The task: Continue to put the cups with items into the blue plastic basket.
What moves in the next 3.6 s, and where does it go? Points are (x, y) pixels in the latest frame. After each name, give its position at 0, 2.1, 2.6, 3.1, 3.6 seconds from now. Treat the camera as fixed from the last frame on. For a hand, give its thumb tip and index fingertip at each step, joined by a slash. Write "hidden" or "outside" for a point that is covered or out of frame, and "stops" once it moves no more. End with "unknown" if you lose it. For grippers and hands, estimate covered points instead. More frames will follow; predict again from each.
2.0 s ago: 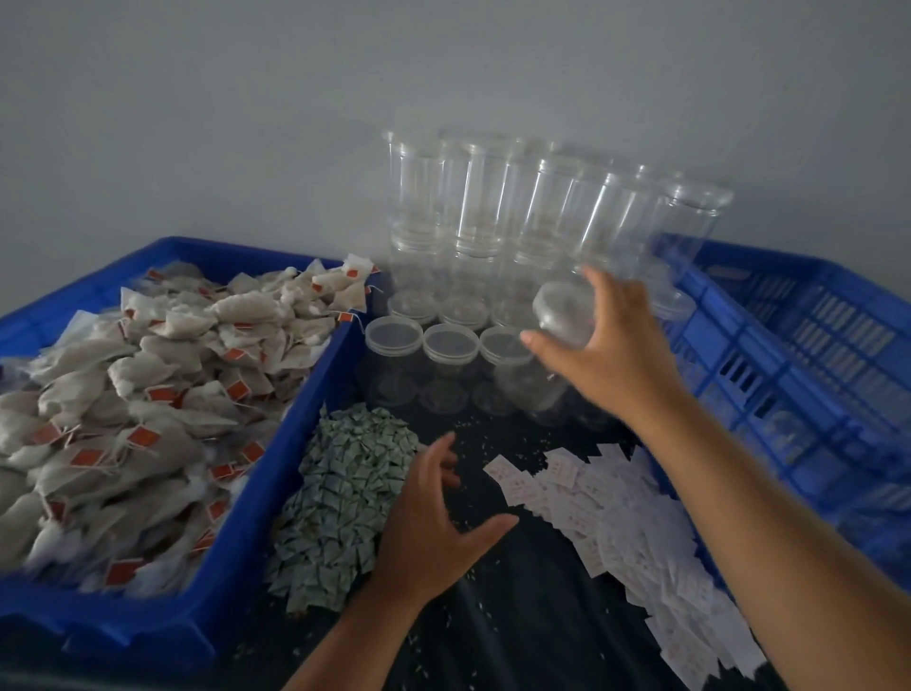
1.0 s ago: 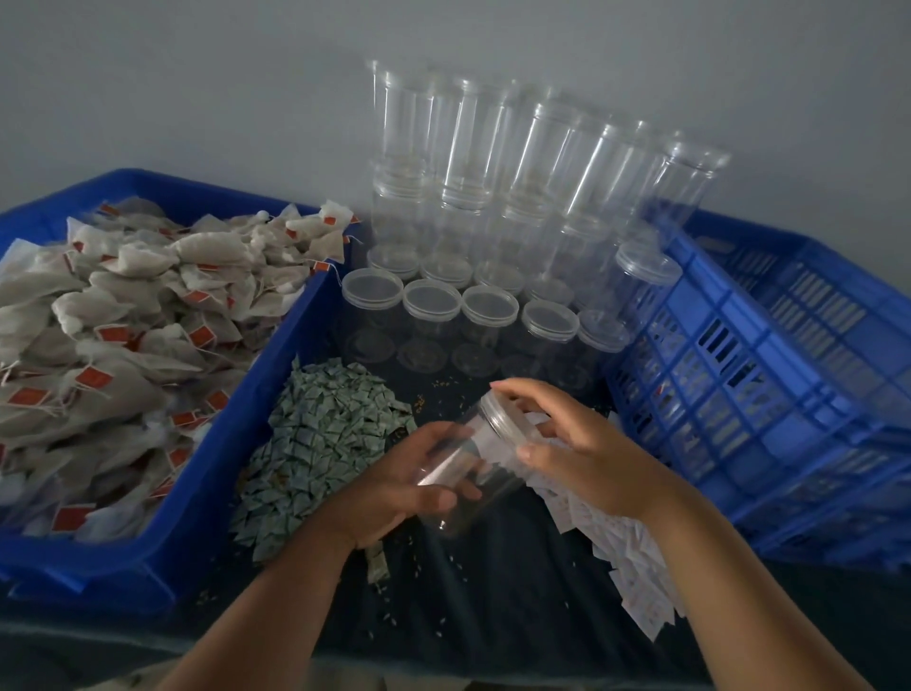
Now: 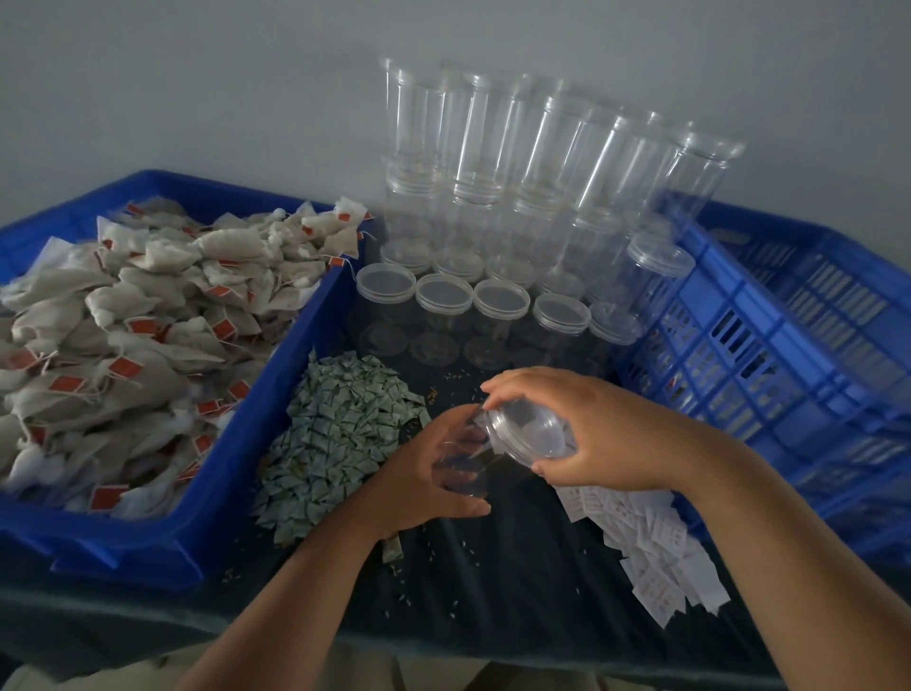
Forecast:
clear plastic jar: (473, 450) hidden hidden (445, 430) (469, 420)
clear plastic lid: (528, 432) (505, 466) stops
bunch of white tea bags: hidden hidden (170, 327) (394, 291) (496, 415)
right hand: (535, 465)/(486, 407) (151, 448)/(89, 363) (172, 322)/(193, 330) (385, 267)/(369, 287) (479, 385)/(491, 392)

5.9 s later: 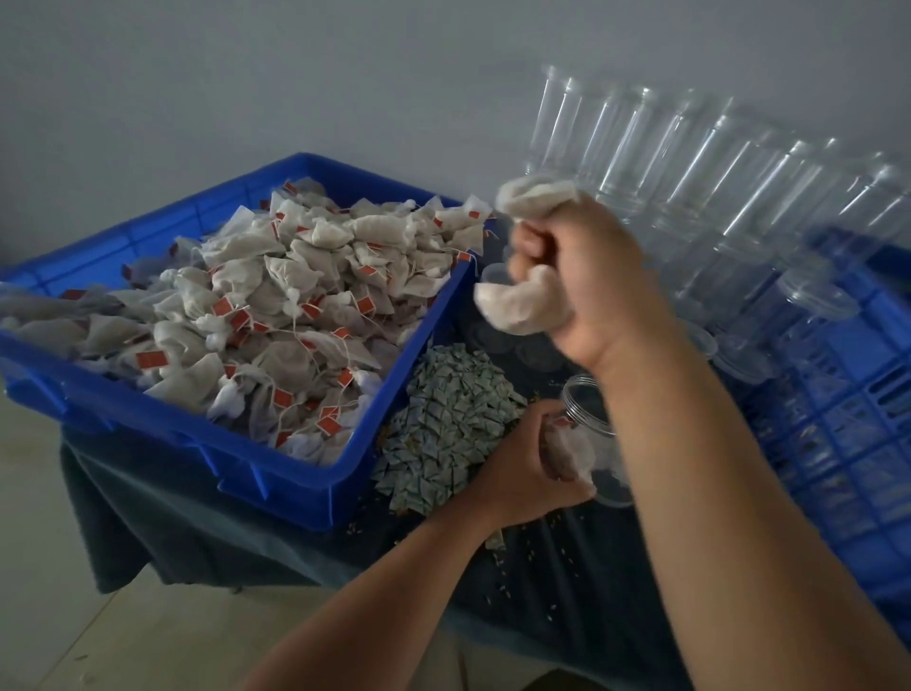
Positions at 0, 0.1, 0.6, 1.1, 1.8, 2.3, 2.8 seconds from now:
clear plastic jar: (581, 430) (588, 431) (592, 439) (593, 438) (599, 442) hidden hidden
bunch of white tea bags: (527, 264) (605, 285) (639, 384) (611, 422) (608, 447) hidden hidden
left hand: (584, 485)/(561, 409) (587, 489)/(566, 408) (596, 495)/(576, 411) (595, 495)/(580, 412) (597, 502)/(581, 418) unknown
right hand: (506, 210)/(506, 203) (604, 242)/(588, 234) (654, 368)/(625, 348) (642, 379)/(632, 369) (613, 408)/(651, 441) (338, 357)/(349, 303) (414, 270)/(405, 257)

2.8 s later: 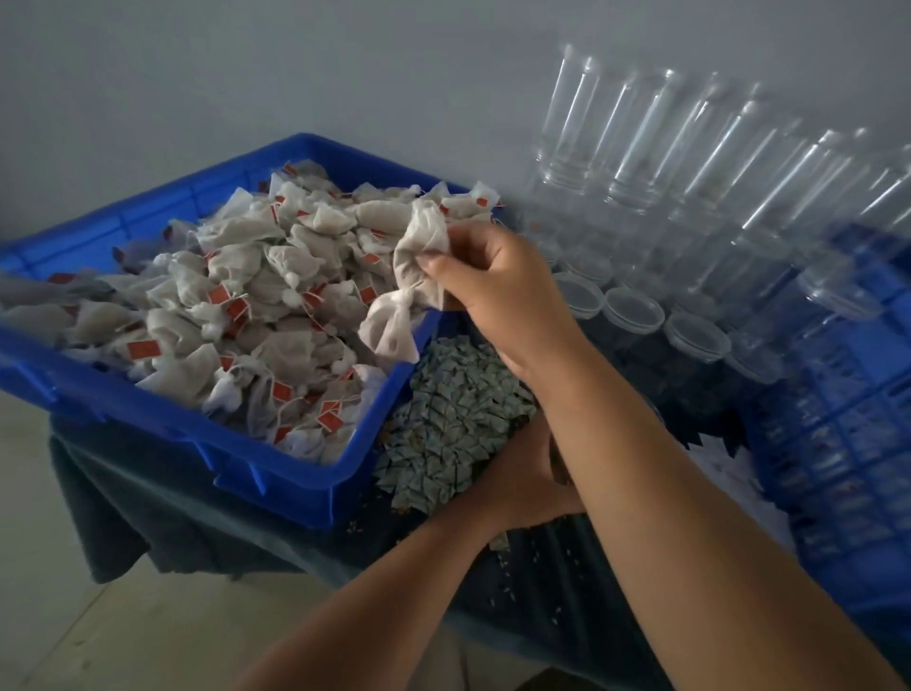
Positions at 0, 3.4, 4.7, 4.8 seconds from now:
clear plastic jar: hidden (577, 468) (604, 442) (604, 442)
small green sachet: hidden (528, 372) (618, 438) (618, 439)
white paper slip: hidden hidden (726, 494) (753, 474)
left hand: (570, 489)/(551, 424) (594, 501)/(580, 430) (608, 503)/(594, 416) (606, 502)/(594, 417)
right hand: (424, 258)/(415, 245) (538, 350)/(535, 342) (714, 481)/(723, 489) (767, 461)/(768, 461)

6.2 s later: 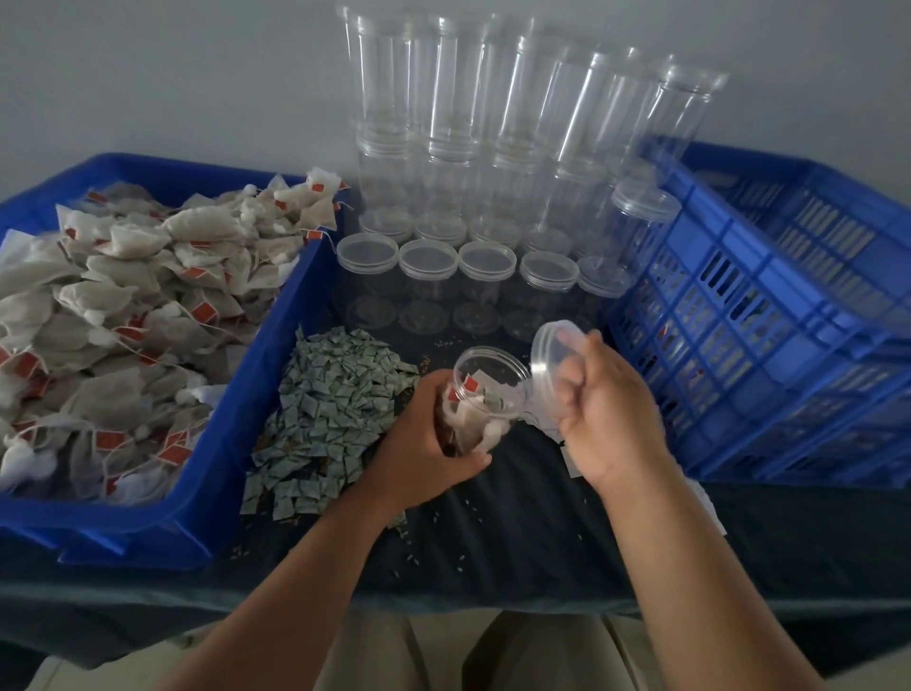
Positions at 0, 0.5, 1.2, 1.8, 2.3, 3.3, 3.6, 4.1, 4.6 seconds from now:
clear plastic jar: (481, 400) (480, 409) (490, 419) (491, 425) (488, 428) (796, 222) outside (898, 280) (831, 327)
clear plastic lid: (558, 370) (497, 370) (523, 399) (521, 418) (518, 420) outside outside outside hidden
left hand: (490, 453)/(465, 377) (493, 451)/(476, 373) (494, 463)/(480, 377) (492, 469)/(488, 380) (506, 469)/(494, 376) (527, 414)/(517, 394) (841, 324)/(821, 262) outside/(848, 346) outside/(863, 333)
right hand: (587, 336)/(552, 338) (464, 348)/(477, 329) (524, 472)/(478, 340) (501, 472)/(495, 378) (499, 431)/(490, 372) (838, 216)/(864, 149) outside (879, 262)/outside (821, 346)/(823, 321)

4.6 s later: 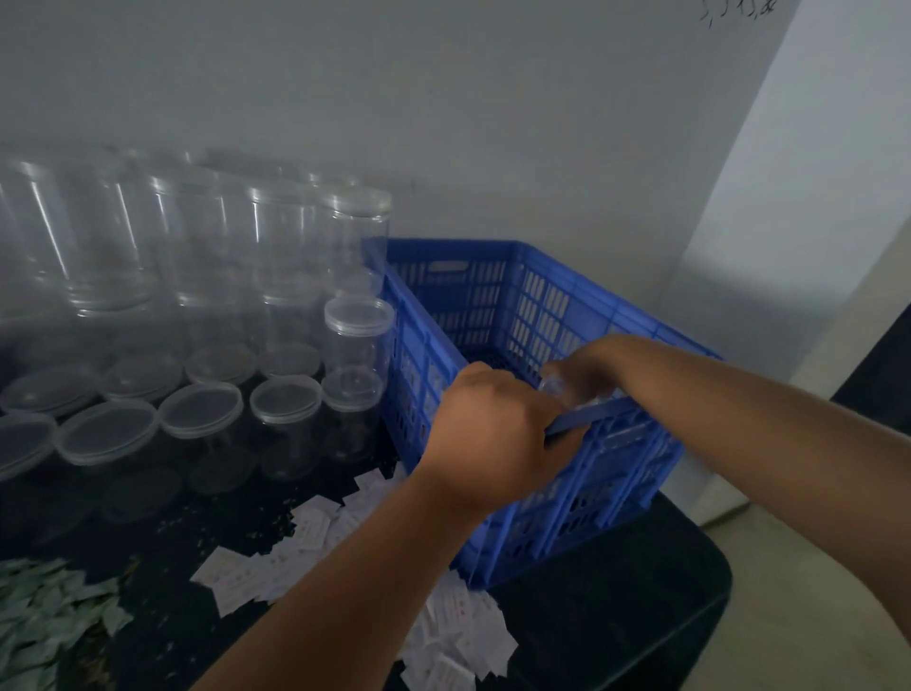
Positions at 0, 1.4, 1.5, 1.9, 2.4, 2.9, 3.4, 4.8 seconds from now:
clear plastic jar: (555, 388) (570, 408) hidden hidden hidden hidden hidden hidden
clear plastic jar with lid: (357, 346) (357, 346) (357, 346) (357, 346) (357, 346) (341, 339) (339, 359) (353, 423)
clear plastic jar: (354, 242) (354, 242) (354, 242) (354, 242) (354, 242) (354, 242) (354, 242) (335, 247)
clear plastic lid: (356, 199) (356, 199) (356, 199) (356, 199) (356, 199) (356, 199) (356, 199) (300, 216)
left hand: (565, 407)/(525, 436) (564, 407)/(522, 440) (564, 407)/(523, 438) (577, 422)/(554, 415) (235, 548)/(209, 599) (170, 670)/(164, 680) (165, 678)/outside (325, 508)/(312, 447)
right hand: (550, 409)/(551, 381) (534, 411)/(547, 412) (529, 411)/(537, 402) (479, 337)/(483, 363) (353, 434)/(384, 447) (304, 328)/(348, 284) (321, 340)/(358, 290) (279, 269)/(372, 221)

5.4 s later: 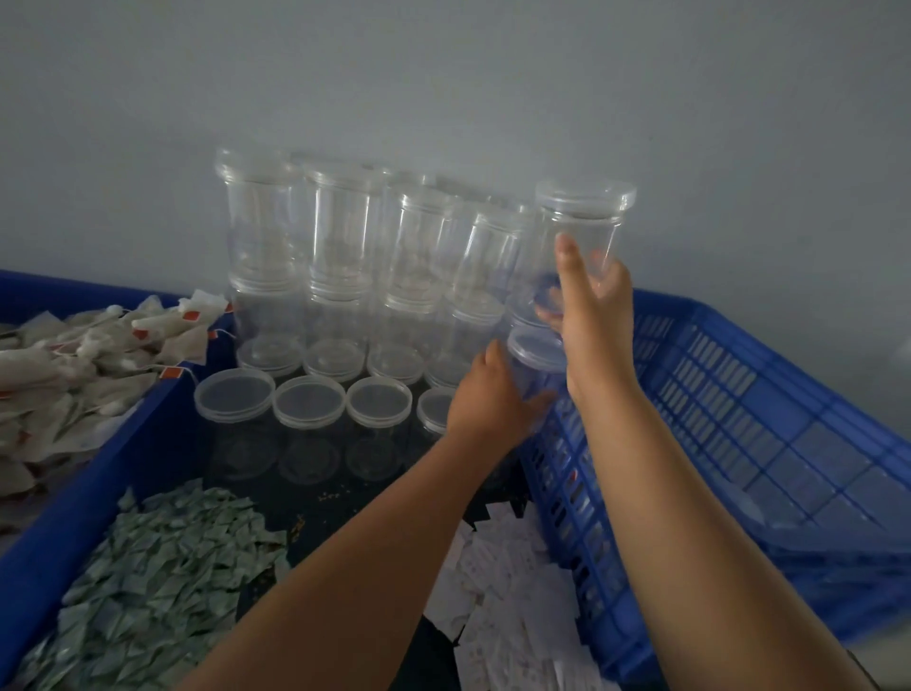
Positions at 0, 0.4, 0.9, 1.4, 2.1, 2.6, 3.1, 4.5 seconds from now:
clear plastic jar: (574, 256) (544, 367) (347, 666) (327, 659) (363, 659) (322, 670) (315, 682) (320, 682)
clear plastic lid: (585, 197) (559, 302) (311, 684) (132, 681) (263, 674) stops
bunch of white tea bags: hidden hidden hidden hidden hidden outside outside (301, 604)
left hand: (560, 393)/(510, 348) (474, 365)/(455, 366) outside/(383, 571) (224, 602)/(231, 590) (276, 566)/(274, 517) outside outside (297, 578)/(291, 579)
right hand: (562, 231)/(587, 247) (561, 366)/(543, 338) outside/(335, 576) outside/(365, 598) outside/(375, 613) outside/(321, 655) outside/(321, 650) outside/(339, 629)

